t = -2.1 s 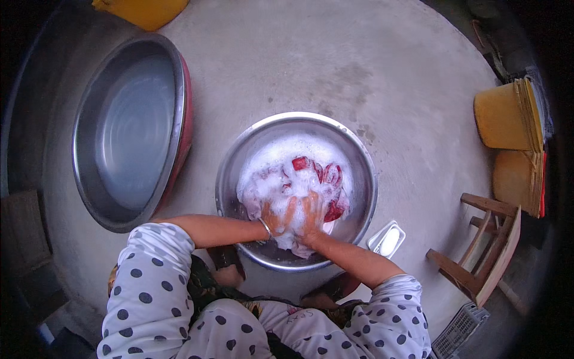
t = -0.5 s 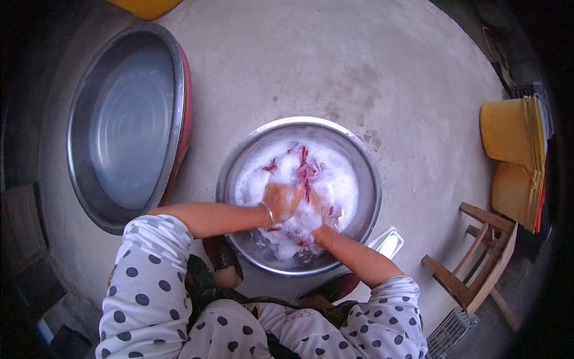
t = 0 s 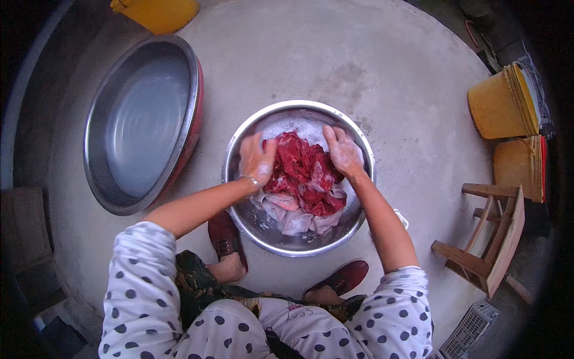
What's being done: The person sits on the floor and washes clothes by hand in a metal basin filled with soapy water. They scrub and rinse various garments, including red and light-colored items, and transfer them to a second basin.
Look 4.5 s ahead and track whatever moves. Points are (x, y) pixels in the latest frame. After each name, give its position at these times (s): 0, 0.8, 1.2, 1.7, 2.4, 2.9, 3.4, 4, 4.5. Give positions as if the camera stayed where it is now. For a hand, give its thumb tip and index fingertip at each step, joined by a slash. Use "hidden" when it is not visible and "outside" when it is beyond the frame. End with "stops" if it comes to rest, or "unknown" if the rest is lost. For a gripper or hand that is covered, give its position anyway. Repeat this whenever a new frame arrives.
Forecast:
dark red garment: (303, 171) (311, 226) (312, 207) (311, 171) (341, 189) (303, 204) (312, 212) (314, 233) (313, 224)
mauve garment: (300, 219) (294, 182) (278, 213) (291, 213) (283, 180) (296, 164) (292, 165) (280, 165) (291, 182)
pale pink bra: hidden hidden hidden hidden (316, 159) (322, 153) (330, 147) (313, 154) (319, 157)
left hand: (272, 140)/(259, 133) (304, 204)/(285, 177) (305, 160)/(293, 161) (274, 136)/(294, 145) (303, 194)/(297, 180) (304, 126)/(294, 128) (279, 113)/(297, 128) (293, 187)/(288, 187) (292, 137)/(280, 127)
right hand: (327, 130)/(334, 132) (303, 204)/(310, 183) (312, 158)/(317, 150) (330, 131)/(312, 136) (302, 194)/(307, 181) (314, 128)/(319, 133) (342, 133)/(328, 137) (300, 187)/(304, 180) (331, 134)/(331, 144)

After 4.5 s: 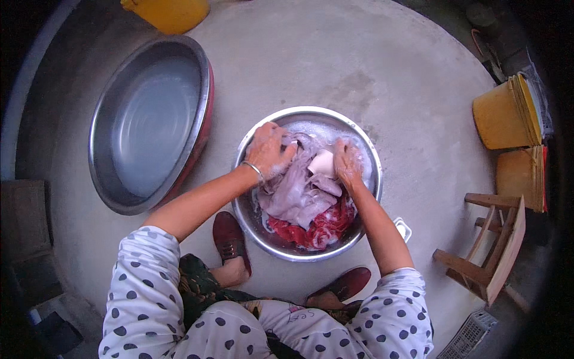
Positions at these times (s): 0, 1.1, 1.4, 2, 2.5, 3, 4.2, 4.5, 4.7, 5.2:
dark red garment: (316, 230) (318, 233) (321, 220) (315, 229) (316, 233) (317, 223) (311, 224) (331, 219) (330, 206) (324, 172)
mauve garment: (294, 188) (291, 198) (293, 181) (288, 192) (285, 201) (287, 187) (279, 195) (289, 179) (295, 185) (274, 197)
pale pink bra: (322, 163) (326, 177) (311, 166) (309, 201) (309, 200) (311, 183) (305, 202) (312, 205) (310, 216) (308, 186)
small coral cloth: hidden hidden hidden (309, 162) (305, 158) (302, 154) (292, 184) (298, 184) (302, 209) (299, 213)
left hand: (296, 143)/(284, 134) (288, 156)/(282, 164) (283, 145)/(274, 157) (307, 173)/(297, 166) (298, 169)/(290, 170) (270, 153)/(273, 161) (295, 144)/(283, 142) (289, 132)/(304, 148) (296, 131)/(303, 137) (298, 207)/(297, 198)
right hand: (334, 141)/(334, 151) (292, 151)/(294, 157) (302, 127)/(315, 127) (311, 171)/(315, 167) (299, 169)/(306, 165) (313, 136)/(312, 145) (295, 133)/(304, 137) (326, 133)/(310, 140) (328, 137)/(311, 135) (298, 208)/(308, 191)

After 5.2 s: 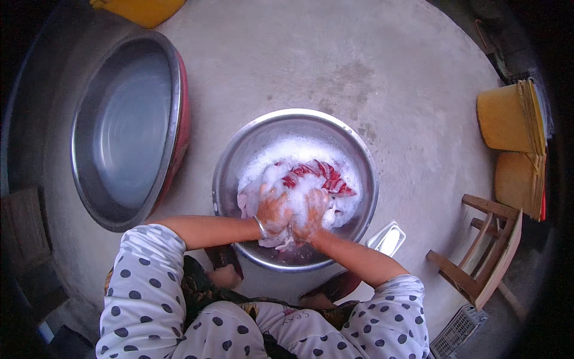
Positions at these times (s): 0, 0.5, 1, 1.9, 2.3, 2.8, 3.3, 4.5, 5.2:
dark red garment: (318, 175) (346, 173) (306, 187) (304, 206) (298, 179) (300, 183) (295, 202) (275, 227) (285, 182)
mauve garment: (265, 202) (286, 188) (276, 214) (276, 218) (272, 220) (252, 211) (263, 226) (288, 187) (259, 137)
pale pink bra: (300, 191) (299, 163) (279, 236) (286, 244) (286, 244) (287, 244) (288, 245) hidden hidden
left hand: (290, 212)/(289, 202) (291, 132)/(282, 133) (288, 138)/(297, 139) (287, 162)/(286, 149) (272, 133)/(294, 142) (286, 217)/(279, 196) (291, 154)/(289, 145) (290, 191)/(288, 190) (239, 145)/(251, 151)
right hand: (290, 213)/(301, 196) (305, 138)/(314, 129) (317, 144)/(304, 154) (291, 158)/(299, 153) (321, 141)/(302, 142) (280, 221)/(292, 202) (293, 157)/(302, 146) (283, 200)/(286, 197) (316, 144)/(303, 142)

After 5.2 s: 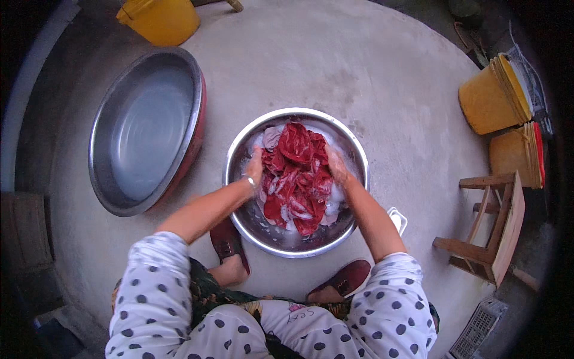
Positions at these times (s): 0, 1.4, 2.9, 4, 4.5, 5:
dark red garment: (296, 178) (300, 197) (295, 219) (308, 237) (315, 229) (312, 230)
mauve garment: (272, 139) (291, 152) (299, 181) (278, 228) (276, 207) (282, 216)
pale pink bra: hidden hidden hidden (296, 187) (301, 173) (293, 196)
left hand: (255, 145)/(265, 154) (279, 138)/(274, 144) (288, 142)/(277, 144) (288, 173)/(288, 180) (271, 141)/(276, 152) (296, 170)/(295, 166)
right hand: (320, 141)/(309, 143) (315, 136)/(315, 141) (320, 148)/(328, 130) (291, 184)/(295, 187) (320, 148)/(321, 149) (298, 186)/(301, 170)

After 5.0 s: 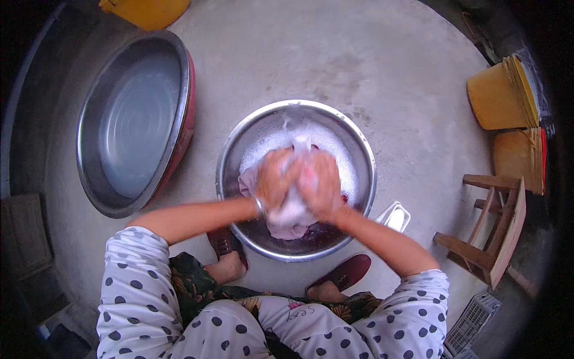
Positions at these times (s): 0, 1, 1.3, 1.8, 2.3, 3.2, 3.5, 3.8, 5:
mauve garment: (283, 211) (283, 206) (284, 181) (281, 195) (283, 201) (333, 192) stops
pale pink bra: (294, 197) (302, 183) (305, 197) (329, 188) (315, 163) (349, 198) stops
small coral cloth: (308, 172) (299, 145) (297, 132) (291, 146) (291, 146) (281, 153) (295, 173) (313, 159) (316, 133)
left hand: (297, 165)/(296, 159) (293, 153)/(279, 141) (279, 134)/(273, 145) (270, 180)/(261, 171) (257, 202)/(262, 189) (298, 180)/(302, 175) (297, 130)/(333, 148) (335, 155)/(344, 166) (330, 184)/(327, 192)
right hand: (299, 183)/(303, 164) (313, 157)/(321, 141) (319, 154)/(323, 151) (328, 180)/(319, 162) (313, 206)/(303, 168) (287, 138)/(299, 139) (316, 142)/(313, 138) (324, 144)/(324, 140) (302, 124)/(306, 143)

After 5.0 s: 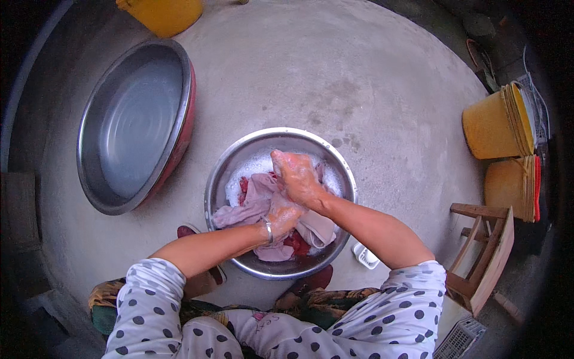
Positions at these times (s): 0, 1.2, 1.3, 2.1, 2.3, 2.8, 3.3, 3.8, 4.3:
pale pink bra: (316, 228) (316, 228) (316, 228) (331, 196) (324, 197) (320, 154) (310, 116) (286, 116) (312, 168)
small coral cloth: (285, 175) (354, 145) (386, 134) (414, 162) (406, 183) stops
left hand: (305, 210)/(301, 217) (344, 199)/(341, 161) (339, 214)/(343, 177) (335, 184)/(331, 186) (328, 185)/(325, 188) (301, 166)/(302, 141) (324, 161)/(318, 126) (269, 128)/(278, 117) (308, 191)/(330, 171)
right hand: (276, 155)/(280, 172) (348, 143)/(347, 133) (368, 129)/(363, 125) (415, 159)/(425, 158) (399, 158)/(418, 142) (334, 186)/(341, 158) (291, 186)/(322, 107) (327, 153)/(325, 128) (320, 181)/(323, 153)

